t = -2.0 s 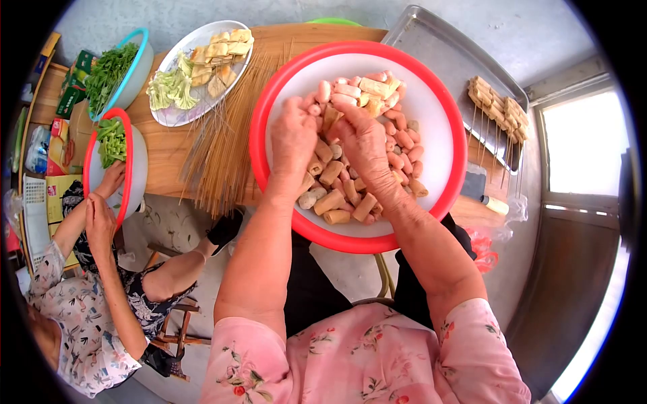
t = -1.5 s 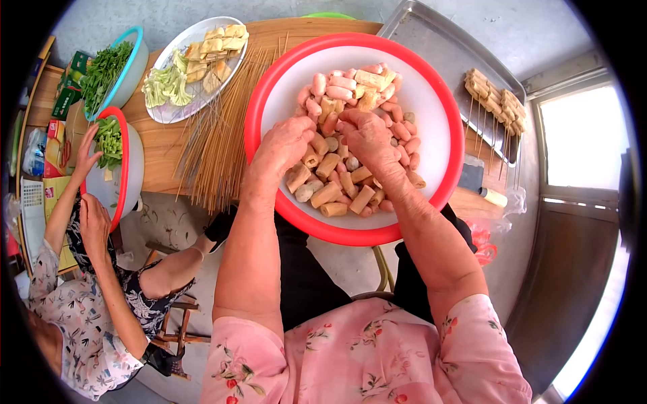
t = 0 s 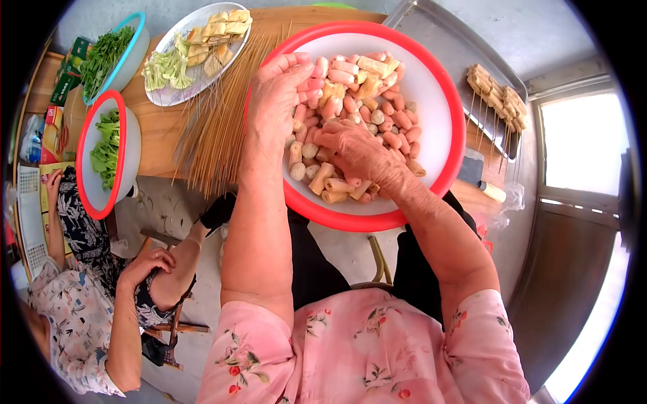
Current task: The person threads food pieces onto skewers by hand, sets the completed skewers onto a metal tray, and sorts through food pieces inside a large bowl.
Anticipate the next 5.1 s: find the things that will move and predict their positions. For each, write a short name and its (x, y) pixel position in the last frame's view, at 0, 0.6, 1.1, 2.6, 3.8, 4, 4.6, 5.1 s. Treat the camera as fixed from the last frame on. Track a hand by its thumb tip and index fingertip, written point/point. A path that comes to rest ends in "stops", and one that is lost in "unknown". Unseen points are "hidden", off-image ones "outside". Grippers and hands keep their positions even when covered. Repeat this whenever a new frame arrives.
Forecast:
left hand: (309, 61)/(310, 60) (308, 61)/(309, 60) (296, 102)/(293, 101) (314, 89)/(316, 79) (317, 88)/(315, 66) (330, 83)/(325, 66) (340, 84)/(329, 80) (337, 87)/(330, 81)
right hand: (334, 153)/(319, 141) (361, 154)/(356, 142) (347, 147)/(345, 134) (369, 113)/(366, 101) (358, 103)/(347, 76) (351, 104)/(343, 74) (353, 119)/(348, 105) (359, 95)/(354, 77)

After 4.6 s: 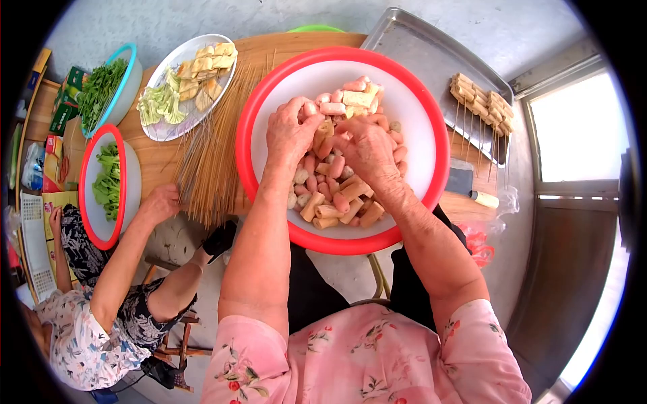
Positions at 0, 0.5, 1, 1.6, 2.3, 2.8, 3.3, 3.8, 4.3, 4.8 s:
clump of pink sausages and pale fish rolls: (344, 104) (345, 103) (344, 105) (344, 106) (346, 108) (345, 107) (343, 109) (340, 112) (355, 110) (359, 111)
left hand: (321, 115)/(311, 111) (319, 118)/(312, 112) (323, 124)/(314, 108) (322, 124)/(313, 104) (328, 115)/(312, 96) (327, 116)/(311, 97) (315, 117)/(302, 96) (306, 108)/(293, 89) (351, 109)/(346, 94) (350, 88)/(356, 93)
right hand: (337, 148)/(331, 134) (341, 123)/(335, 106) (342, 124)/(338, 108) (347, 126)/(340, 111) (346, 130)/(343, 111) (346, 131)/(343, 114) (347, 160)/(344, 145) (319, 148)/(328, 117) (337, 146)/(356, 105) (355, 133)/(372, 99)

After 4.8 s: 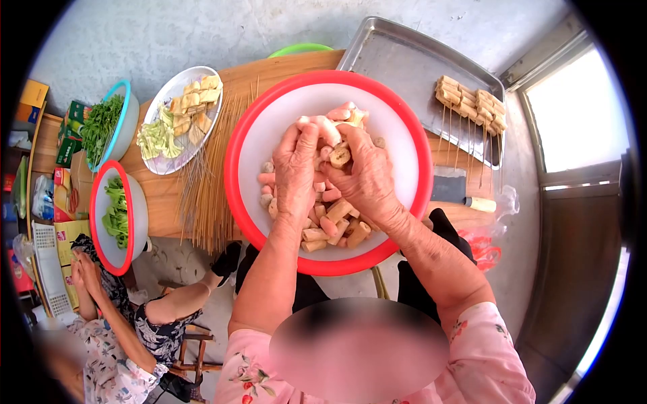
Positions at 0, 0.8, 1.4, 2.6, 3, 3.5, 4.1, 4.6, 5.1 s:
left hand: (310, 121)/(322, 122) (316, 124)/(329, 128) (314, 119)/(322, 123) (345, 141)/(345, 135) (346, 134)/(342, 130) (313, 118)/(321, 125) (323, 119)/(322, 114) (329, 121)/(341, 112) (350, 136)/(339, 112)
right hand: (325, 162)/(338, 127) (352, 151)/(338, 122) (340, 165)/(335, 124) (344, 153)/(353, 105) (333, 162)/(347, 117) (331, 158)/(344, 121) (343, 148)/(344, 129) (339, 153)/(345, 126) (351, 133)/(348, 120)

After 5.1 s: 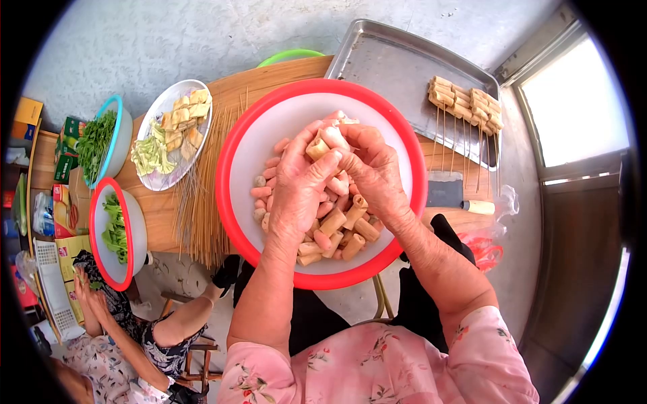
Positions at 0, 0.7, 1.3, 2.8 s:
left hand: (335, 152)/(325, 126) (330, 152)/(335, 135) (338, 155)/(328, 139) (285, 154)/(289, 148)
right hand: (337, 148)/(335, 133) (340, 141)/(333, 135) (340, 141)/(331, 134) (344, 162)/(343, 152)

